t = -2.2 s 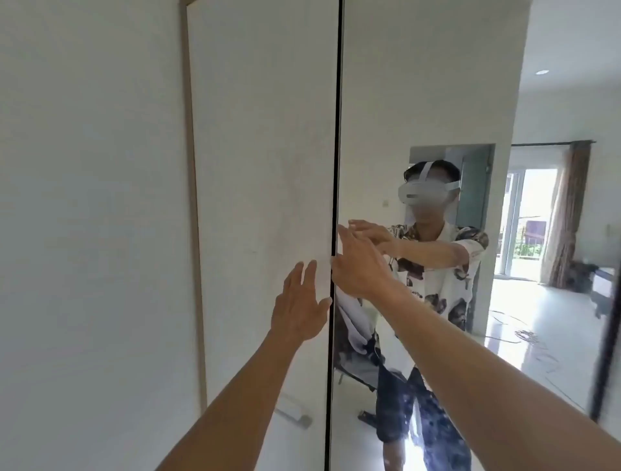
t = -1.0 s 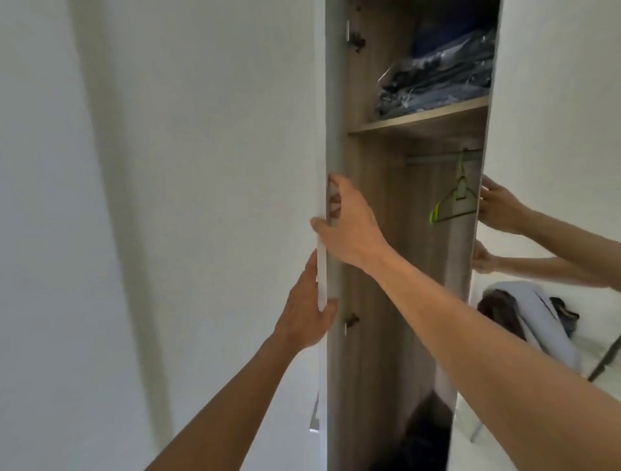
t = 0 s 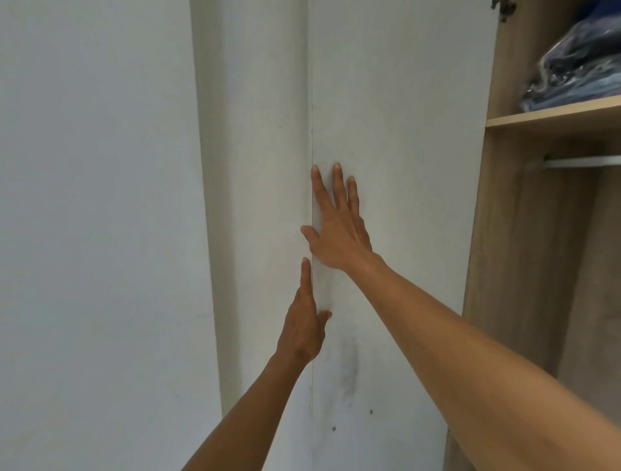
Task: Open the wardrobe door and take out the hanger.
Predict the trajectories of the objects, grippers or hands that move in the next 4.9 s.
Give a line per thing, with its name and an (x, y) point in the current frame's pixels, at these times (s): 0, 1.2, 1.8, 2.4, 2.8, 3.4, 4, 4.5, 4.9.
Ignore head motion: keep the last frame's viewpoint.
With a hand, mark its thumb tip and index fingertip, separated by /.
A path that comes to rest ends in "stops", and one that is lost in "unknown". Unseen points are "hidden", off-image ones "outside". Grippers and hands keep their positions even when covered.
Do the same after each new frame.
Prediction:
white wardrobe door: (393, 253) (398, 274) stops
left hand: (340, 300)/(308, 256) (402, 342)/(395, 303) outside outside unknown
right hand: (307, 226)/(322, 167) (426, 252)/(428, 214) outside outside unknown

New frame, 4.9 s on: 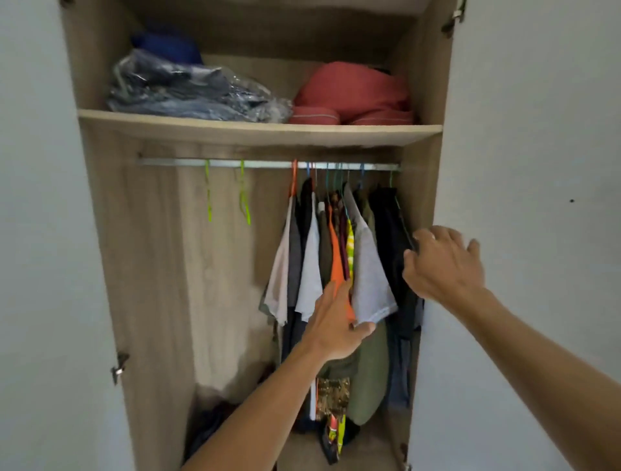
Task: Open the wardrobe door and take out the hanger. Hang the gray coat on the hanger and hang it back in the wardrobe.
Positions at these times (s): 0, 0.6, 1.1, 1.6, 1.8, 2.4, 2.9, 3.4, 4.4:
green plastic hanger: (244, 197) (244, 197) (234, 196) (238, 199) (237, 195) (252, 209) (248, 269) outside hidden
left hand: (374, 321)/(349, 277) (224, 195)/(223, 190) (185, 165)/(183, 153) (189, 153)/(191, 148) (189, 153)/(192, 149) (182, 174)/(176, 166) (213, 260)/(201, 265) outside unknown
right hand: (411, 251)/(419, 240) (255, 193)/(263, 191) (229, 187)/(238, 185) (233, 186)/(239, 187) (233, 182)/(237, 185) (247, 197)/(253, 203) (250, 247)/(256, 262) (89, 406)/(120, 415) unknown

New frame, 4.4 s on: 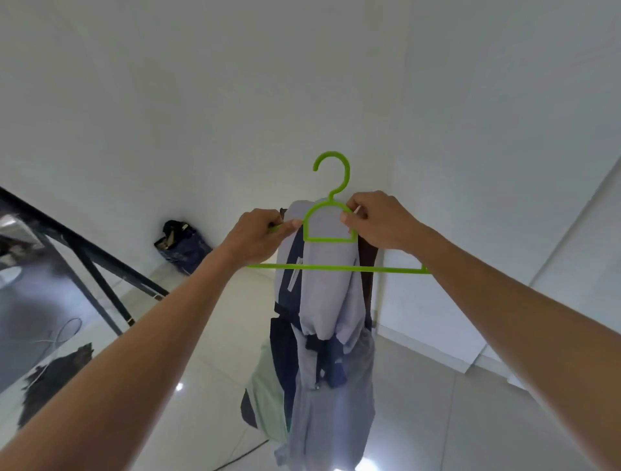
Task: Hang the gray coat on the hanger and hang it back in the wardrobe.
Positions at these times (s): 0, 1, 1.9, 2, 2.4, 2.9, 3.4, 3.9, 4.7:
green plastic hanger: (332, 233) (352, 213) (322, 185) (308, 192) (285, 175) (245, 113) (176, 171) (172, 120) (228, 150)
gray and navy jacket: (320, 301) (324, 250) (244, 207) (232, 223) (189, 261) (151, 244) (70, 252) (105, 249) (167, 257)
left hand: (298, 218)/(269, 237) (328, 196)/(317, 198) (248, 113)/(228, 108) (221, 110)/(202, 104) (148, 154)/(149, 172) (125, 130)/(156, 164) (114, 80)/(90, 116) (101, 181)/(98, 159) (100, 141)/(108, 134)
right hand: (342, 213)/(349, 222) (353, 191)/(353, 191) (294, 163)/(322, 123) (279, 173)/(294, 143) (241, 130)/(212, 124) (162, 82)/(106, 82) (74, 137)/(115, 121) (135, 77)/(128, 83) (197, 111)/(217, 107)

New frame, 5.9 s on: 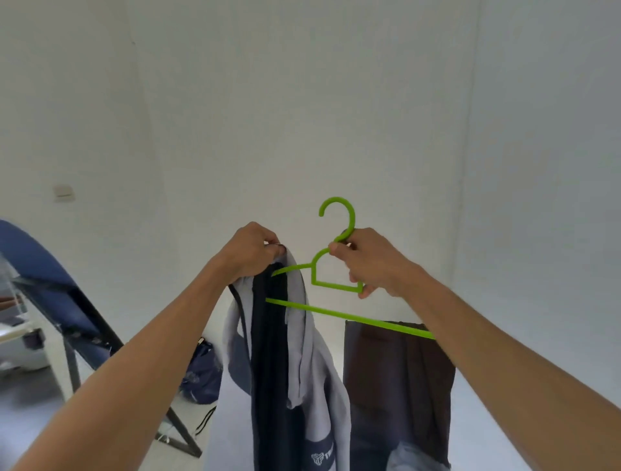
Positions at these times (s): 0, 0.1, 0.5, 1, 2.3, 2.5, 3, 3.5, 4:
green plastic hanger: (335, 282) (313, 288) (288, 285) (291, 254) (272, 263) (264, 275) (315, 260) (297, 240) (290, 241)
gray and navy jacket: (277, 384) (269, 378) (278, 356) (266, 346) (289, 349) (300, 355) (313, 343) (299, 324) (299, 319)
left hand: (280, 246)/(278, 257) (292, 240)/(289, 252) (290, 221)/(286, 233) (278, 204)/(281, 218) (265, 219)/(236, 245) (258, 241)/(227, 258) (307, 228)/(285, 244) (286, 207)/(261, 230) (284, 203)/(257, 224)
right hand: (332, 245)/(332, 253) (311, 250)/(313, 262) (286, 243)/(284, 253) (279, 209)/(283, 224) (356, 250)/(359, 266) (351, 226)/(371, 249) (326, 186)/(338, 205) (343, 218)/(344, 209) (308, 209)/(319, 232)

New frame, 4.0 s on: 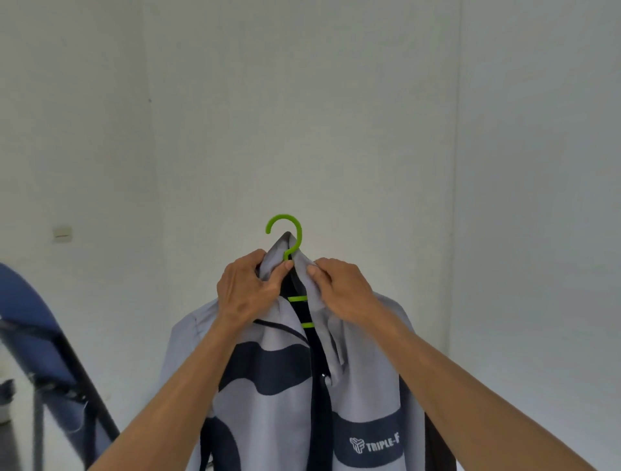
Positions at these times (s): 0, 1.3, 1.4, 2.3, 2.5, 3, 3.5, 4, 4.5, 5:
green plastic hanger: (294, 296) (301, 303) (301, 307) (328, 308) (319, 301) (297, 295) (303, 307) (305, 299) (295, 295) (269, 301)
gray and navy jacket: (301, 379) (301, 394) (300, 396) (300, 399) (287, 394) (291, 394) (300, 396) (294, 402) (291, 397) (273, 395)
left hand: (289, 259)/(263, 279) (270, 273)/(267, 280) (284, 263)/(276, 276) (225, 277)/(216, 301) (226, 314)/(197, 322) (270, 287)/(260, 283) (262, 262)/(264, 274) (236, 311)/(206, 326) (262, 279)/(241, 300) (240, 288)/(222, 309)
right hand: (311, 265)/(321, 287) (299, 232)/(291, 238) (298, 232)/(290, 239) (318, 233)/(310, 241) (323, 228)/(313, 233) (287, 221)/(279, 227) (300, 239)/(295, 248) (303, 224)/(296, 230) (298, 222)/(292, 222) (391, 322)/(373, 311)

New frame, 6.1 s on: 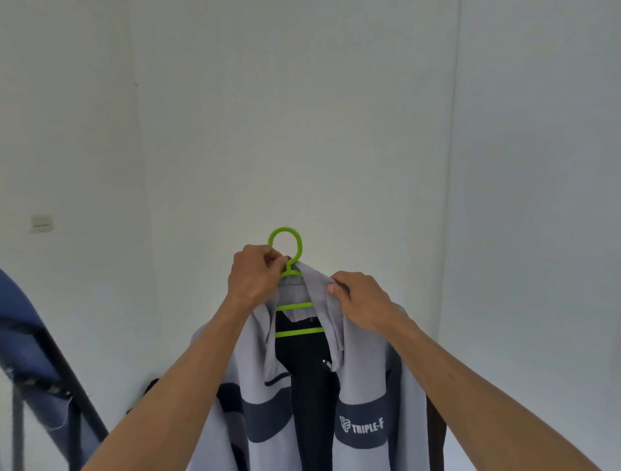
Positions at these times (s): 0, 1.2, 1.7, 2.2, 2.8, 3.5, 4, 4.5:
green plastic hanger: (293, 301) (318, 298) (329, 300) (370, 287) (564, 304) outside outside outside
gray and navy jacket: (306, 388) (310, 381) (320, 390) (350, 392) (534, 430) outside outside outside
left hand: (286, 255)/(284, 265) (281, 282)/(262, 302) (292, 276)/(274, 299) (336, 270)/(315, 286) (492, 286)/(487, 295) outside outside outside
right hand: (333, 282)/(342, 299) (335, 253)/(340, 263) (327, 223)/(325, 240) (426, 301)/(435, 317) outside outside outside outside

